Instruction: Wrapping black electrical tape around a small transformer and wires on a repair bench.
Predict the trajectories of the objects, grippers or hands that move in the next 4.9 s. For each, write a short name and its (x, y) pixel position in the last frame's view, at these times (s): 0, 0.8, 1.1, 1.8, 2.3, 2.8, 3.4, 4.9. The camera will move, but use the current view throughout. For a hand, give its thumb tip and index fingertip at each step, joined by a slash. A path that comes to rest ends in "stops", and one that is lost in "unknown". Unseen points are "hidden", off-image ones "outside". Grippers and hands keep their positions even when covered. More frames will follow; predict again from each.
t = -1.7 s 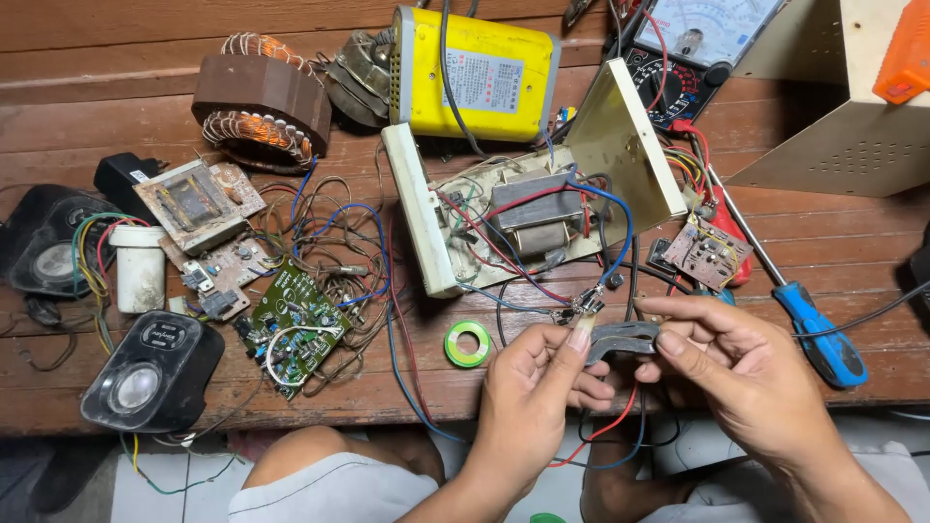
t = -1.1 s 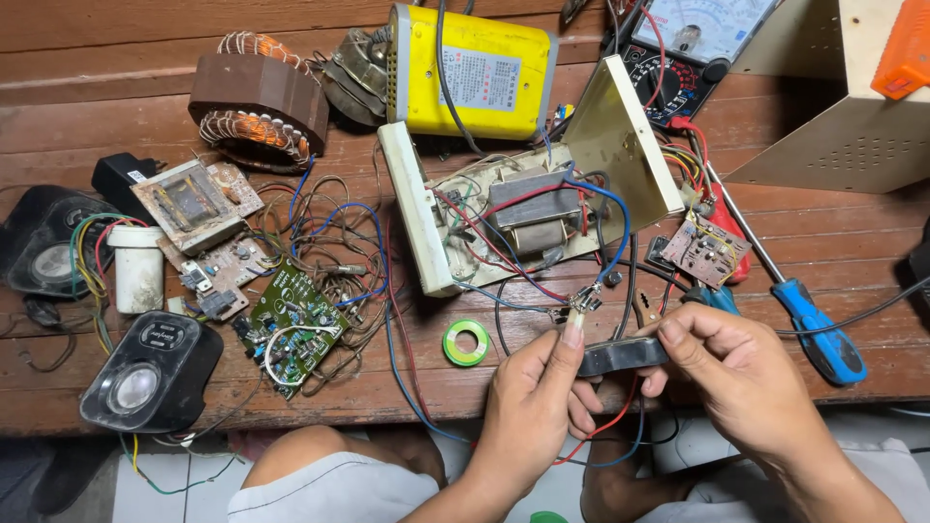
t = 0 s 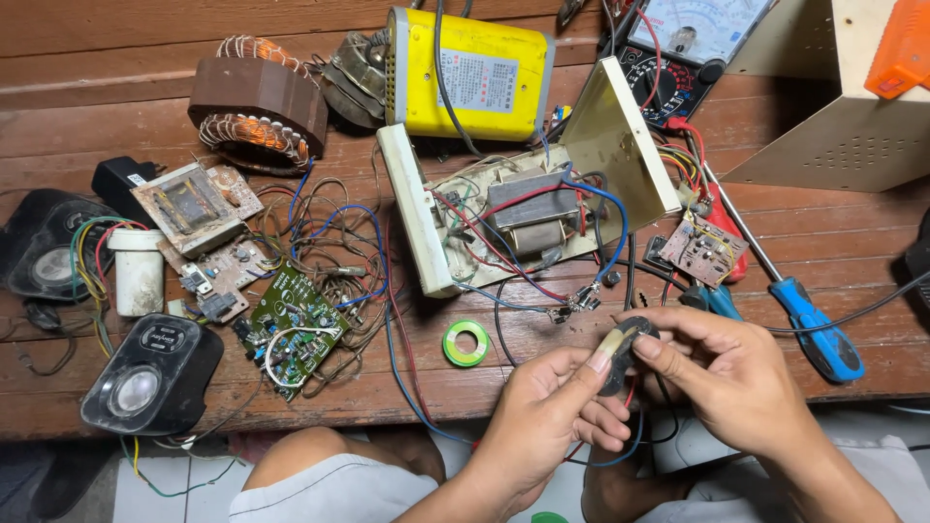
black electrical tape roll: (623, 353) (624, 346) (625, 354) (620, 358) (618, 358) (635, 342) (626, 350) (607, 364)
left hand: (606, 360)/(615, 375) (608, 362)/(621, 371) (609, 364)/(622, 365) (612, 364)/(616, 356) (611, 365)/(616, 360) (598, 352)/(607, 365) (600, 363)/(600, 350) (596, 363)/(600, 352)
right hand: (641, 345)/(625, 324) (639, 341)/(622, 304) (637, 346)/(610, 306) (635, 357)/(604, 317) (632, 364)/(605, 318) (650, 324)/(629, 287) (647, 340)/(623, 313) (643, 372)/(635, 348)

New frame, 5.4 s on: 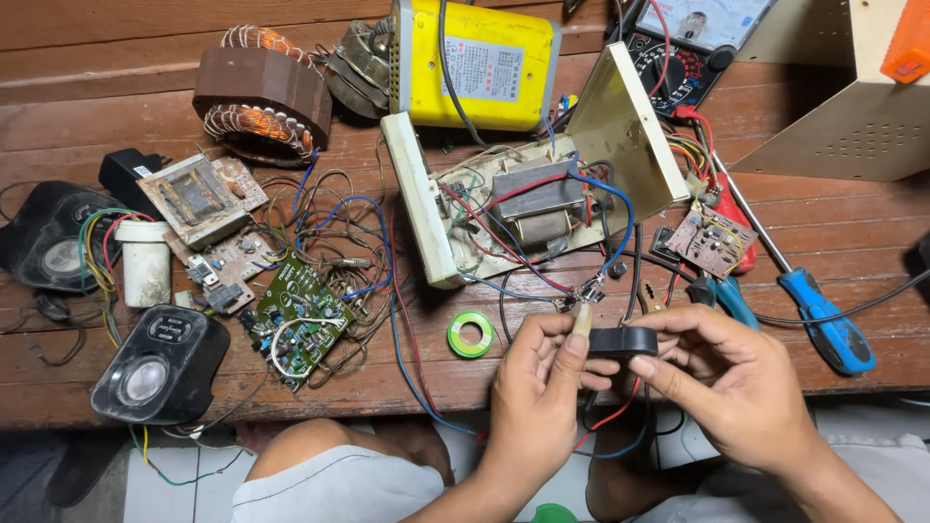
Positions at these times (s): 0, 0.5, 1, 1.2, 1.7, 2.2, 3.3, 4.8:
black electrical tape roll: (620, 343) (618, 341) (598, 336) (600, 335) (612, 331) (618, 334) (625, 310) (642, 317)
left hand: (580, 337)/(582, 332) (608, 347)/(605, 335) (599, 344)/(586, 317) (607, 344)/(594, 324) (606, 335)/(595, 331) (594, 333)/(601, 330) (617, 328)/(613, 294) (598, 322)/(626, 288)
right hand: (638, 369)/(633, 328) (627, 359)/(640, 298) (612, 352)/(620, 327) (621, 347)/(620, 322) (622, 349)/(626, 325) (640, 347)/(633, 328) (656, 319)/(644, 287) (663, 332)/(662, 303)

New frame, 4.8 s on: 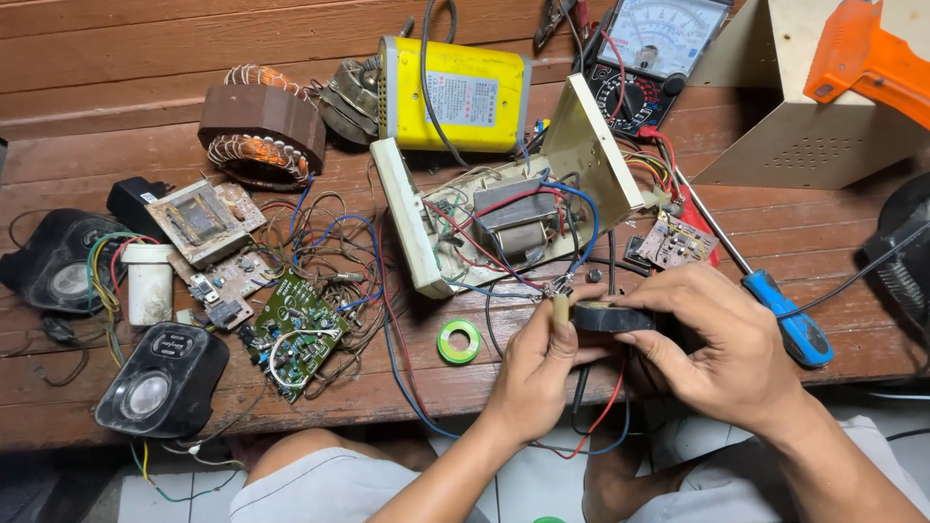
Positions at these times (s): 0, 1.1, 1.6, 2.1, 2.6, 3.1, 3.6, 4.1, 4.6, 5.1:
black electrical tape roll: (612, 317) (604, 339) (602, 329) (602, 331) (587, 325) (595, 329) (593, 328) (601, 331) (598, 335) (590, 336)
left hand: (571, 322)/(599, 292) (576, 331)/(608, 316) (562, 321)/(614, 311) (569, 328)/(598, 308) (558, 325)/(588, 307) (558, 324)/(596, 305) (555, 319)/(593, 304) (563, 320)/(601, 307) (569, 324)/(586, 299) (572, 324)/(586, 300)
right hand: (630, 329)/(628, 303) (606, 352)/(597, 328) (606, 333)/(611, 312) (591, 353)/(594, 302) (599, 341)/(606, 307) (604, 343)/(606, 318) (606, 343)/(609, 316) (607, 345)/(611, 318) (620, 343)/(603, 323) (613, 346)/(604, 344)

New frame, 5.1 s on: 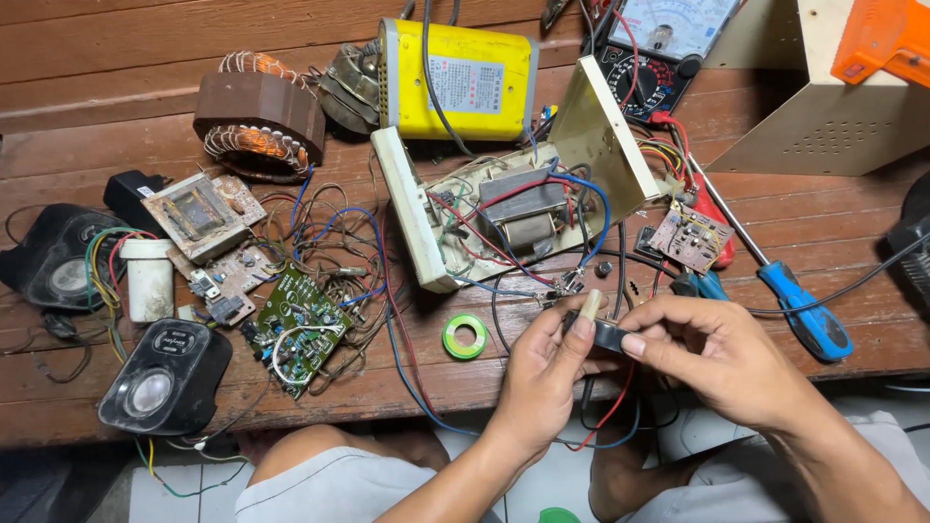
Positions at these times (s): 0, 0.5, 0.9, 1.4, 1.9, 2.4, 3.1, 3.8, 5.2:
black electrical tape roll: (604, 334) (607, 335) (607, 336) (625, 324) (624, 335) (628, 338) (624, 340) (632, 357) (632, 332)
left hand: (586, 322)/(599, 296) (595, 327)/(602, 301) (592, 326)/(603, 299) (603, 334)/(616, 303) (623, 358)/(613, 334) (625, 356)/(621, 324) (590, 340)/(616, 327) (606, 352)/(625, 338) (581, 322)/(622, 320)
right hand: (628, 345)/(619, 342) (635, 343)/(623, 342) (643, 346)/(622, 342) (670, 315)/(648, 330) (644, 344)/(630, 315) (669, 323)/(640, 305) (651, 355)/(629, 325) (662, 358)/(641, 334) (655, 338)/(637, 280)

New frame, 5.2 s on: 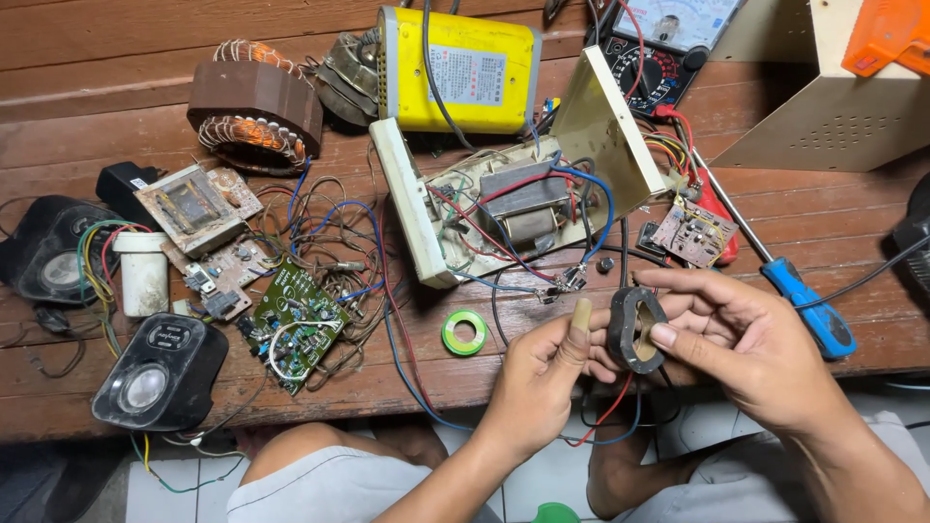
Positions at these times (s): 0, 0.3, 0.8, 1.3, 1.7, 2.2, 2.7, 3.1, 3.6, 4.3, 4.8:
black electrical tape roll: (636, 330) (651, 324) (648, 348) (630, 348) (630, 350) (633, 350) (630, 353) (623, 351) (627, 325) (625, 328) (615, 324)
left hand: (585, 320)/(626, 318) (608, 335)/(620, 317) (611, 335)/(629, 318) (620, 347)/(620, 324) (629, 353)/(625, 327) (626, 352)/(628, 333) (628, 359)/(629, 338) (617, 349)/(625, 334) (602, 335)/(602, 278) (628, 363)/(622, 301) (630, 358)/(627, 311)
right hand: (659, 337)/(641, 277) (667, 315)/(633, 291) (651, 323)/(637, 325) (652, 349)/(636, 347) (642, 353)/(642, 354) (649, 354)/(640, 358) (642, 354)/(657, 369) (636, 353)/(663, 370) (651, 345)/(648, 359) (652, 335)/(654, 296) (656, 321)/(662, 320)

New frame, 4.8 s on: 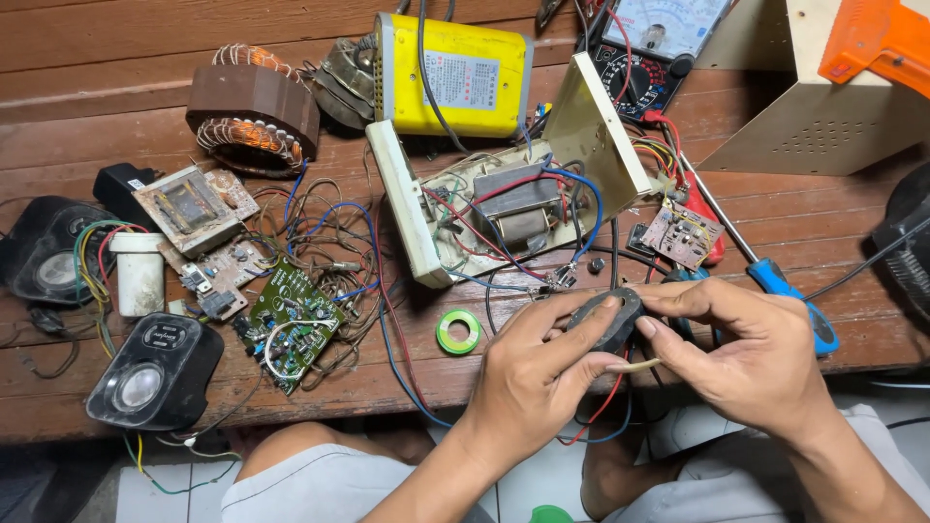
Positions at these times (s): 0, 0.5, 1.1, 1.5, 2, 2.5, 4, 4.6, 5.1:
black electrical tape roll: (606, 321) (607, 310) (614, 289) (621, 288) (616, 269) (615, 282) (623, 296) (630, 312) (628, 321)
left hand: (620, 354)/(617, 307) (625, 347)/(632, 295) (631, 329)/(635, 272) (628, 327)/(638, 273) (629, 301)/(628, 249) (633, 318)/(626, 265) (625, 319)/(625, 288) (602, 323)/(622, 310) (597, 307)/(602, 305)
right hand: (646, 319)/(651, 317) (653, 311)/(650, 287) (657, 282)/(662, 286) (674, 276)/(674, 287) (663, 275)/(654, 248) (655, 282)/(655, 277) (657, 285)/(645, 281) (675, 331)/(676, 339) (685, 336)/(685, 273)

